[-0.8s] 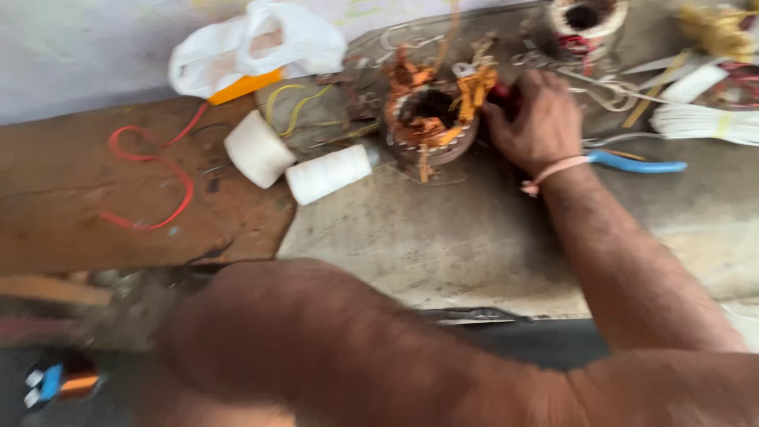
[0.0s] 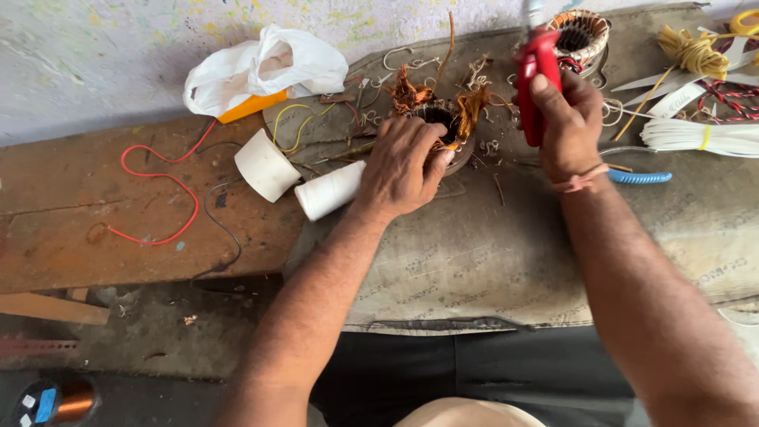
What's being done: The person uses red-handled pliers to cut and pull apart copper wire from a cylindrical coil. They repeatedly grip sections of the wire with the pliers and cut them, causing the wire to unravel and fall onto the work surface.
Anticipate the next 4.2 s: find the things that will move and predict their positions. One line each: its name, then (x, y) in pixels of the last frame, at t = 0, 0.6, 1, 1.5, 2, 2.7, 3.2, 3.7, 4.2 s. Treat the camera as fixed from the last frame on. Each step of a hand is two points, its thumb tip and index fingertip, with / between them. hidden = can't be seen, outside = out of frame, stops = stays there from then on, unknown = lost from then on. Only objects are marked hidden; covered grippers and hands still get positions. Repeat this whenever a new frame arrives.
red-handled pliers: (537, 65) (513, 144) (507, 152) (503, 154) (501, 150) (506, 140) (509, 143) (500, 152) (508, 134)
left hand: (448, 152)/(441, 132) (451, 150)/(446, 134) (466, 159)/(443, 138) (463, 156)/(442, 135) stops
right hand: (532, 86)/(525, 86) (553, 175)/(536, 138) (542, 190)/(533, 147) (535, 192)/(530, 151) (534, 169)/(525, 137) (537, 156)/(533, 120) (542, 175)/(544, 130) (534, 181)/(535, 146) (536, 144)/(541, 113)

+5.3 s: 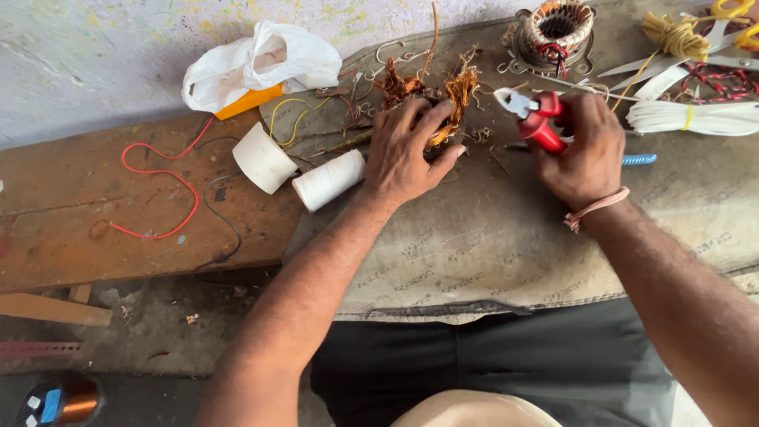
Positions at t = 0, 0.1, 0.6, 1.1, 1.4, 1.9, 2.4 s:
red-handled pliers: (534, 116) (535, 110) (537, 109) (525, 117) (510, 129) (501, 127) (498, 130)
left hand: (457, 150)/(445, 111) (459, 150)/(456, 120) (464, 128)/(455, 124) (446, 123)/(450, 117) (438, 130)/(442, 113) (458, 145)/(444, 125) (455, 143)/(445, 128)
right hand: (538, 131)/(563, 114) (533, 121)/(563, 115) (530, 129)/(561, 116) (525, 138)/(564, 108) (534, 153)/(538, 134) (524, 152)/(536, 129) (531, 150)/(538, 127)

